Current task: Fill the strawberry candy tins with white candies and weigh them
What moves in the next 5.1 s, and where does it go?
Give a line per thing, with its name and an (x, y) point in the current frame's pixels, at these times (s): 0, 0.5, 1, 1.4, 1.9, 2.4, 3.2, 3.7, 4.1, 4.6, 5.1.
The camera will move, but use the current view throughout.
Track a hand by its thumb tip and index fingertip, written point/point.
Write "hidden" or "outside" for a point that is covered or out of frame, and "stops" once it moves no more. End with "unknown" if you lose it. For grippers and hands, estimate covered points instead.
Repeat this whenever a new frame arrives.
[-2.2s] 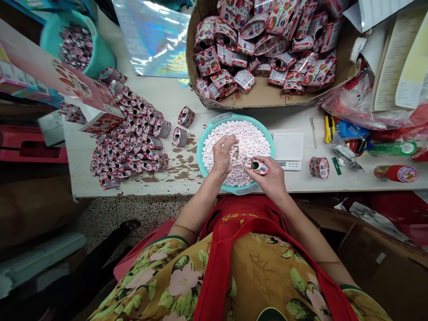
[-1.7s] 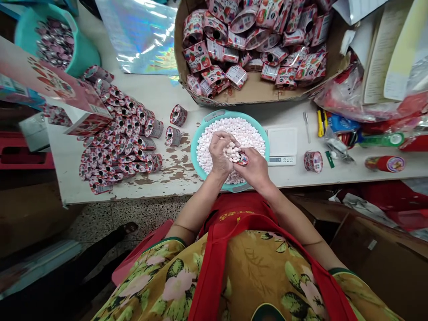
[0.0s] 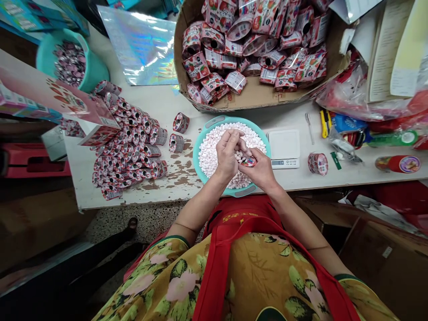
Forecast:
strawberry candy tin: (248, 161) (253, 154) (294, 144) (290, 144) stops
strawberry candy tin: (235, 81) (235, 81) (241, 79) (255, 71) (257, 181) (263, 178) (240, 161) (244, 157) (243, 157) (241, 159) (247, 159)
left hand: (239, 125)/(243, 136) (244, 123)/(246, 134) (246, 92)/(250, 82) (273, 81)/(263, 47) (236, 147)/(236, 136) (244, 149)/(241, 150) (228, 133)/(227, 144) (230, 125)/(232, 143) (225, 122)/(230, 132) (226, 123)/(232, 130) (242, 125)/(245, 133)
right hand: (239, 164)/(241, 157) (243, 158)/(243, 148) (290, 145)/(293, 139) (322, 134)/(324, 126) (254, 191)/(254, 175) (254, 183)/(258, 171) (235, 166)/(234, 157) (236, 162)/(237, 153) (235, 161)/(235, 151) (232, 162)/(234, 153) (239, 162)/(239, 153)

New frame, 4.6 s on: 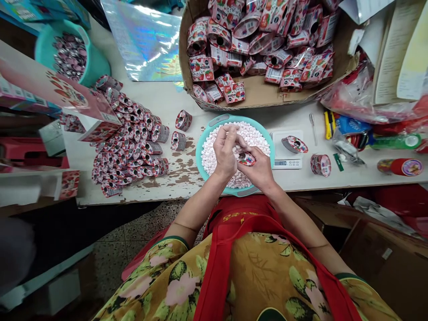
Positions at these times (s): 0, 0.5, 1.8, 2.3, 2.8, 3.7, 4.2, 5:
strawberry candy tin: (246, 159) (251, 159) (186, 131) stops
strawberry candy tin: (318, 68) (318, 68) (318, 68) (312, 64) (316, 46) (246, 158) (248, 156) (251, 158)
left hand: (234, 122)/(239, 129) (250, 124)/(253, 132) (190, 132)/(181, 128) (246, 144)/(240, 140) (245, 144)/(243, 146) (232, 127)/(233, 141) (240, 124)/(238, 139) (246, 129)/(248, 138)
right hand: (237, 161)/(239, 153) (244, 161)/(245, 153) (322, 65)/(337, 54) (335, 33)/(326, 45) (305, 61)/(323, 36) (240, 163)/(240, 153) (240, 160)/(244, 151) (241, 160)/(248, 150)

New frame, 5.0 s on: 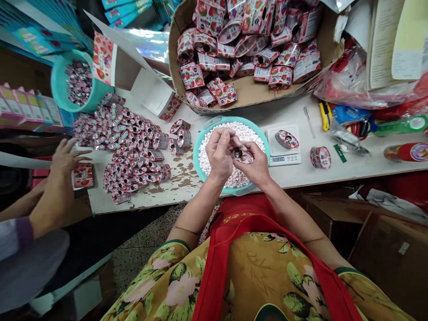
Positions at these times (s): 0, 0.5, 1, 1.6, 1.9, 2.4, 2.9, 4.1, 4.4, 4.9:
strawberry candy tin: (287, 139) (287, 139) (275, 121) (171, 166) stops
strawberry candy tin: (243, 156) (254, 156) (309, 139) (285, 138) stops
strawberry candy tin: (320, 157) (320, 157) (321, 157) (321, 157) (325, 162) (289, 156) (326, 140) (236, 154) stops
left hand: (228, 127)/(234, 136) (241, 120)/(243, 114) (275, 130)/(273, 117) (176, 165)/(163, 165) (225, 146)/(219, 139) (240, 144)/(238, 148) (217, 134)/(220, 142) (219, 124)/(225, 139) (217, 122)/(223, 135) (221, 121)/(226, 131)
right hand: (232, 158)/(238, 148) (250, 160)/(255, 148) (301, 140)/(314, 134) (311, 160)/(332, 155) (320, 164)/(333, 160) (283, 157)/(292, 146) (313, 151)/(332, 137) (230, 160)/(233, 154) (232, 158)/(232, 148) (232, 158)/(231, 149)

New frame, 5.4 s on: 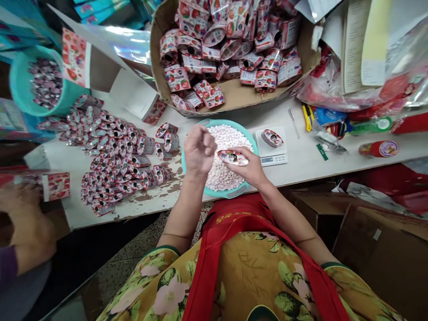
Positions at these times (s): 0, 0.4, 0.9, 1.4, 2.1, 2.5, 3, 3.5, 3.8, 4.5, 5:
strawberry candy tin: (233, 157) (326, 161) (316, 157) (326, 163) (326, 165) (322, 164) (321, 164) (320, 165) (318, 167) (318, 165) (321, 165)
left hand: (199, 119)/(204, 130) (233, 146)/(231, 142) (218, 142)/(218, 143) (271, 137)/(274, 140) (282, 137)/(283, 136) (287, 116)/(286, 121) (290, 122)/(286, 126) (261, 137)/(262, 138) (234, 148)/(232, 147) (275, 140)/(278, 141) (257, 128)/(259, 129)
right hand: (228, 164)/(228, 151) (320, 161)/(333, 153) (310, 156)/(323, 149) (321, 162)/(332, 157) (322, 164)/(331, 159) (318, 163)/(328, 159) (317, 163)/(326, 158) (314, 165)/(325, 159) (313, 167)/(323, 161) (314, 164)/(324, 159) (317, 164)/(327, 159)

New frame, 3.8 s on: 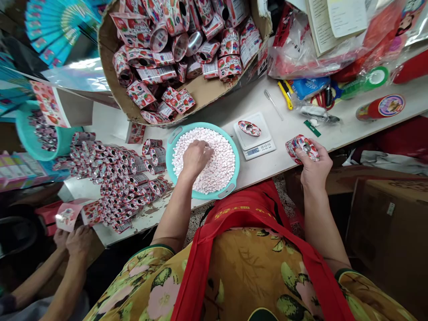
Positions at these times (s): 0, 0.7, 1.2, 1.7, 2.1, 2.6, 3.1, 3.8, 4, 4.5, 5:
strawberry candy tin: (249, 128) (249, 128) (249, 128) (254, 125) (153, 183) (162, 180) stops
strawberry candy tin: (302, 148) (301, 146) (305, 145) (287, 139) (249, 126) stops
strawberry candy tin: (229, 67) (229, 67) (229, 67) (229, 67) (229, 67) (229, 72) (245, 108) (209, 162) (210, 160) (208, 157) (208, 156)
left hand: (211, 149)/(210, 148) (250, 130)/(254, 130) (226, 123)/(229, 123) (249, 128)/(251, 121) (157, 181)/(147, 185) (162, 178)/(156, 177) (209, 150)/(205, 148) (163, 157)/(174, 158) (164, 151)/(174, 160) (160, 141)/(176, 153) (159, 136)/(175, 148)
right hand: (295, 149)/(308, 140) (295, 147)/(308, 137) (299, 145)/(312, 136) (279, 138)/(291, 128) (242, 110)/(253, 88) (208, 64)/(219, 61) (232, 99)/(232, 97) (199, 175)/(198, 166) (198, 172)/(199, 165) (199, 168)/(199, 157) (198, 165)/(198, 156)

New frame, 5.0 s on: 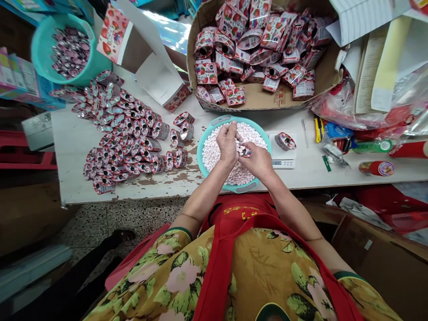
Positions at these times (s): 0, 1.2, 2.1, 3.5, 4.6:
strawberry candy tin: (285, 141) (285, 141) (285, 141) (274, 124) (188, 154)
strawberry candy tin: (245, 152) (287, 181) (313, 178) (302, 154) (289, 145)
left hand: (237, 117)/(237, 133) (263, 141)/(257, 143) (293, 139)/(289, 139) (267, 129)/(264, 127) (191, 157)/(188, 154)
right hand: (241, 156)/(242, 148) (282, 183)/(284, 174) (309, 176)/(313, 173) (296, 155)/(302, 148) (305, 151)/(308, 146)

